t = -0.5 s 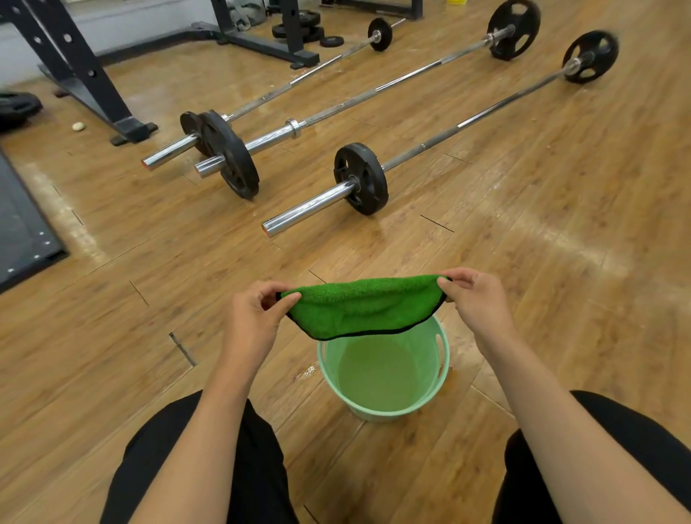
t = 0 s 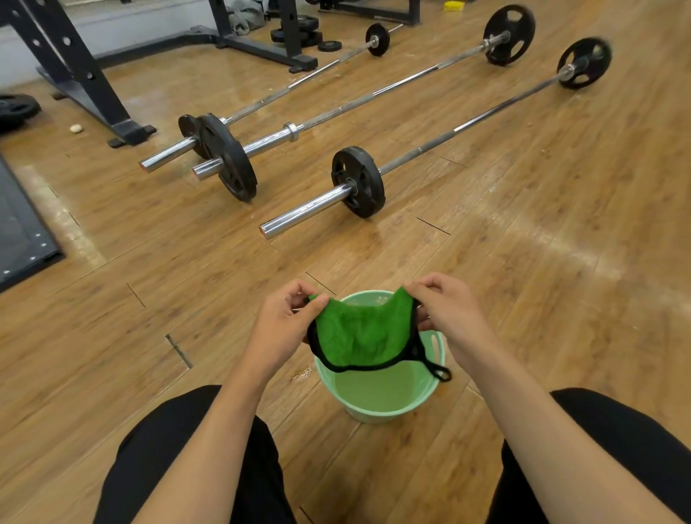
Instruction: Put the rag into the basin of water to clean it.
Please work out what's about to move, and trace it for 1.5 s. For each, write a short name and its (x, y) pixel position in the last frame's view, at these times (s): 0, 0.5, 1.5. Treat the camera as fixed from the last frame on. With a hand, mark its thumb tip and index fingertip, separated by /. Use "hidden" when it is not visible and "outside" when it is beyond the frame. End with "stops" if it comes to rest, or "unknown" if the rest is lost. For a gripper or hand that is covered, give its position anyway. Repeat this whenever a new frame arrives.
green rag with black trim: (365, 334) (361, 325) (436, 352)
left hand: (323, 294)/(320, 304) (354, 312)/(352, 305) (424, 338)/(405, 316)
right hand: (405, 282)/(406, 293) (392, 292)/(381, 290) (462, 330)/(472, 337)

